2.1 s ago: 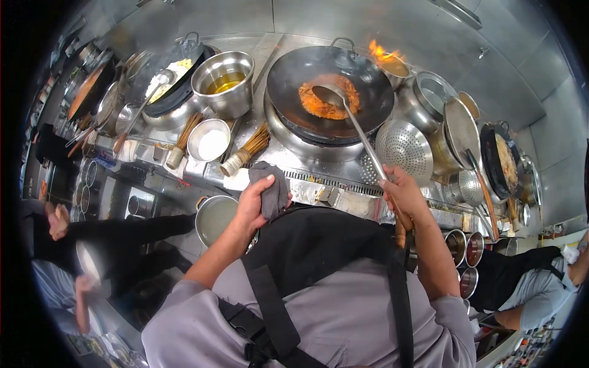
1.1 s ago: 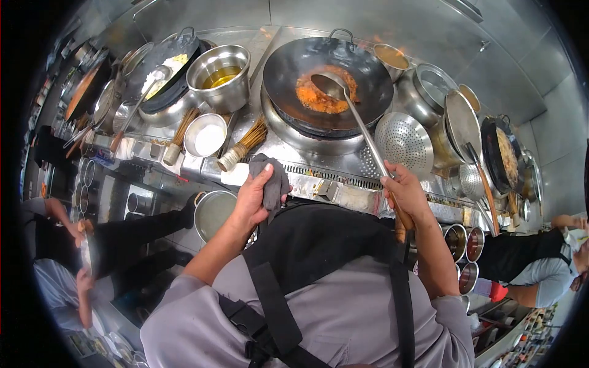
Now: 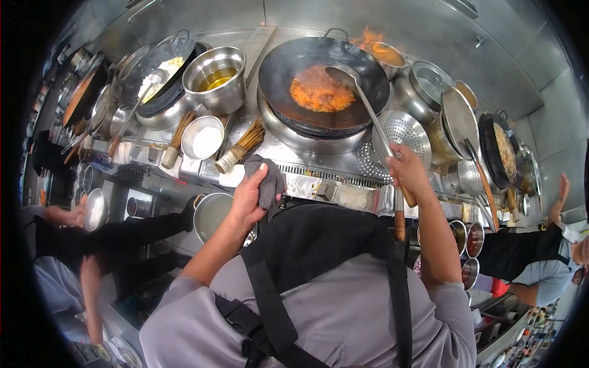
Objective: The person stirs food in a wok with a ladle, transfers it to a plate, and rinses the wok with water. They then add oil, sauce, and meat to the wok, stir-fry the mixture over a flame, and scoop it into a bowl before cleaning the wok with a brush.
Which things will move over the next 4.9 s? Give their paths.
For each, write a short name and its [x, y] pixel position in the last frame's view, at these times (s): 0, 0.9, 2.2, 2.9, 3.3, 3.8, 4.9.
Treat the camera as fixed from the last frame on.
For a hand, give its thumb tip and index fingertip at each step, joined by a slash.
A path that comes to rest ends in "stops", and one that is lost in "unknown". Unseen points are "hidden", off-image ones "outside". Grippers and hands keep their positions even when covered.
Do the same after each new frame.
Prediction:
black wok: [323, 85] [323, 85] [326, 81] [319, 90] [319, 98] [321, 95] [320, 81]
long steel ladle with wooden handle: [375, 121] [362, 138] [358, 129] [359, 146] [366, 142] [367, 146] [378, 115]
gray cloth: [268, 180] [268, 175] [303, 128] [302, 144] [298, 162] [300, 154] [302, 127]
stir-fried meat in red sauce: [322, 89] [319, 87] [321, 89] [322, 97] [327, 77] [330, 80] [320, 83]
left hand: [263, 163]/[270, 164] [260, 157]/[273, 162] [304, 113]/[308, 116] [300, 127]/[302, 129] [297, 141]/[295, 141] [299, 134]/[297, 136] [301, 112]/[302, 114]
right hand: [388, 156]/[390, 143] [382, 187]/[382, 174] [381, 181]/[381, 167] [397, 200]/[394, 182] [399, 201]/[396, 182] [398, 198]/[394, 178] [379, 150]/[386, 133]

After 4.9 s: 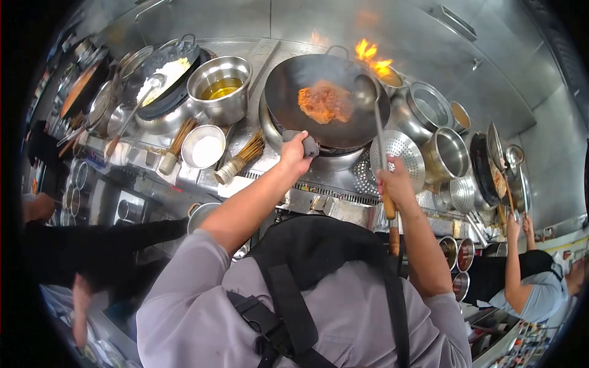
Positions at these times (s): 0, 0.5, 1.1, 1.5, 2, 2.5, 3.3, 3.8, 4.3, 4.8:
black wok: [327, 100] [325, 99] [327, 101] [322, 107] [330, 111] [330, 109] [330, 119] [334, 109] [332, 101] [330, 117]
long steel ladle with wooden handle: [380, 136] [357, 141] [347, 130] [365, 173] [375, 169] [372, 167] [372, 161] [371, 149] [369, 174] [374, 164]
gray cloth: [306, 144] [257, 199] [313, 145] [317, 151] [312, 157] [312, 156] [301, 190] [307, 160] [311, 150] [303, 186]
stir-fried meat in red sauce: [325, 102] [311, 95] [317, 103] [327, 120] [331, 100] [333, 112] [334, 98] [331, 109] [331, 101] [336, 91]
left hand: [305, 129]/[305, 130] [252, 184]/[266, 188] [306, 123]/[316, 128] [314, 136]/[317, 136] [315, 141]/[314, 141] [314, 140]/[313, 140] [304, 168]/[304, 167] [311, 145]/[310, 144] [313, 135]/[314, 136] [307, 167]/[306, 166]
right hand: [380, 169]/[386, 154] [357, 167]/[363, 155] [363, 164]/[360, 145] [406, 234]/[402, 209] [404, 223]/[400, 200] [401, 215]/[397, 193] [397, 208]/[396, 182] [375, 215]/[381, 195] [395, 234]/[393, 203] [399, 220]/[398, 192]

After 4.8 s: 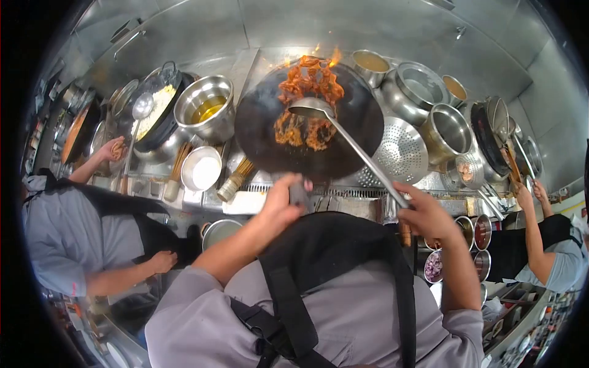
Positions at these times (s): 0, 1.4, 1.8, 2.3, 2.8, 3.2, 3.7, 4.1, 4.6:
black wok: [309, 120] [320, 123] [308, 127] [301, 127] [291, 130] [304, 122] [304, 127] [309, 119] [306, 123]
long steel ladle with wooden handle: [364, 158] [376, 159] [363, 141] [355, 142] [352, 141] [346, 131] [356, 142] [354, 140] [368, 144]
gray cloth: [298, 193] [289, 202] [295, 206] [298, 204] [296, 203] [298, 199] [296, 204] [298, 195] [294, 200]
stir-fried meat in red sauce: [311, 92] [339, 89] [317, 82] [303, 82] [292, 82] [306, 83] [310, 85] [314, 86] [296, 87]
left hand: [298, 173]/[297, 172] [293, 180]/[292, 177] [297, 186]/[296, 183] [297, 186]/[297, 184] [290, 179]/[290, 179] [298, 181]/[298, 180] stops
right hand: [400, 213]/[396, 184] [402, 205]/[394, 177] [389, 186]/[386, 158] [390, 194]/[385, 169] [390, 194]/[385, 169] [376, 181]/[372, 157] [391, 195]/[386, 169] [382, 190]/[379, 164] [385, 203]/[386, 172]

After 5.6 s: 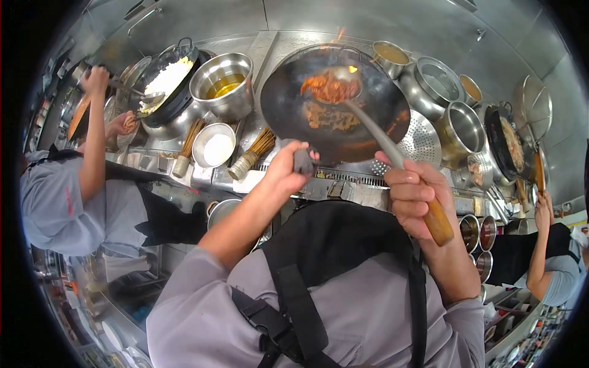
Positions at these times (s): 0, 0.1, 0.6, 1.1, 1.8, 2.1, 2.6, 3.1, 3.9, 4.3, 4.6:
black wok: [335, 104] [333, 101] [321, 89] [325, 108] [330, 108] [326, 96] [315, 80] [330, 94] [332, 86] stops
long steel ladle with wooden handle: [385, 143] [393, 131] [396, 162] [387, 132] [368, 129] [374, 146] [376, 158] [373, 120] [422, 151] [417, 157] [316, 245]
gray cloth: [304, 161] [310, 156] [283, 153] [278, 165] [281, 157] [303, 143] [280, 155] [298, 141] [312, 210] [318, 238] [289, 267]
stir-fried meat in red sauce: [330, 87] [341, 62] [354, 113] [336, 57] [298, 52] [317, 81] [325, 107] [314, 53] [388, 102] [369, 100] [199, 333]
left hand: [305, 142]/[302, 142] [312, 134]/[307, 135] [293, 148]/[283, 134] [284, 154]/[279, 145] [286, 147]/[282, 140] [303, 125]/[300, 124] [288, 150]/[273, 132] [299, 126]/[299, 125] [368, 225]/[376, 213] [321, 247]/[315, 226] [297, 274]/[279, 262]
right hand: [411, 161]/[388, 158] [426, 169]/[401, 158] [410, 176]/[399, 174] [421, 176]/[394, 157] [411, 174]/[377, 152] [405, 184]/[377, 164] [396, 176]/[382, 169] [406, 155]/[377, 137] [444, 177]/[421, 164] [449, 201]/[429, 180] [450, 237]/[403, 273]

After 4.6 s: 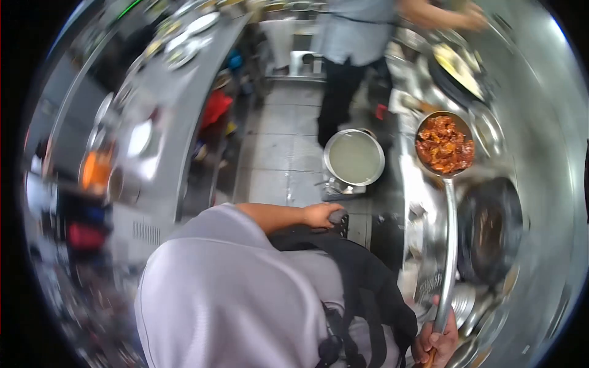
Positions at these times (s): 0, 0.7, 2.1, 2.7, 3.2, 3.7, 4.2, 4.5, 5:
long steel ladle with wooden handle: [452, 244] [153, 133] [212, 96] [498, 295] [510, 296] [497, 332] [492, 340] [494, 329] [428, 343]
gray cloth: [337, 216] [158, 185] [206, 162] [390, 198] [454, 220] [475, 243] [474, 243] [475, 244] [472, 239]
stir-fried meat in red sauce: [445, 144] [109, 126] [128, 132] hidden hidden hidden hidden hidden hidden
left hand: [331, 225]/[341, 207] [165, 186]/[154, 175] [207, 157]/[212, 149] [393, 208]/[402, 186] [454, 233]/[465, 207] [467, 249]/[487, 241] [466, 249]/[487, 241] [466, 250]/[487, 241] [462, 245]/[485, 239]
right hand: [472, 340]/[443, 320] [152, 149]/[153, 144] [210, 133]/[211, 115] [471, 306]/[488, 307] [515, 297]/[514, 298] [491, 335]/[493, 335] [496, 353]/[494, 353] [496, 351]/[495, 348] [390, 342]/[406, 348]

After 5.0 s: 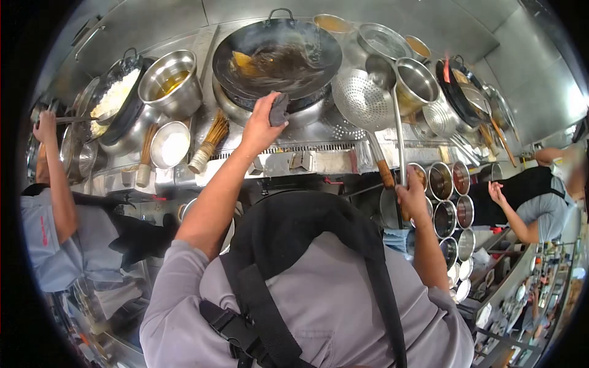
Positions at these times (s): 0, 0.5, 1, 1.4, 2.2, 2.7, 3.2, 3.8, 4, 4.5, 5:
long steel ladle with wooden handle: [399, 129] [400, 118] [401, 53] [402, 53] [381, 149] [374, 140] stops
gray cloth: [279, 109] [280, 110] [235, 170] [224, 162] [206, 189] [187, 233] [189, 275] [200, 220] [216, 193] [259, 108] [260, 102]
bamboo wok brush: [209, 144] [209, 144] [209, 144] [209, 144] [209, 144] [209, 144] [216, 145] outside [291, 71] [254, 45] [293, 77]
left hand: [286, 120]/[279, 91] [289, 123]/[279, 93] [246, 166]/[228, 154] [232, 157]/[216, 146] [212, 185]/[200, 172] [191, 229]/[176, 219] [189, 268]/[179, 263] [197, 213]/[190, 207] [197, 186]/[211, 183] [243, 90]/[247, 99] [259, 89]/[251, 93]
right hand: [398, 184]/[405, 161] [399, 170]/[406, 151] [407, 52]/[408, 54] [429, 55]/[424, 57] [386, 201]/[395, 180] [238, 169]/[238, 151] [203, 158]/[205, 148] [306, 15]/outside [293, 57]/[287, 54] [262, 51]/[261, 49] [305, 67]/[292, 62]

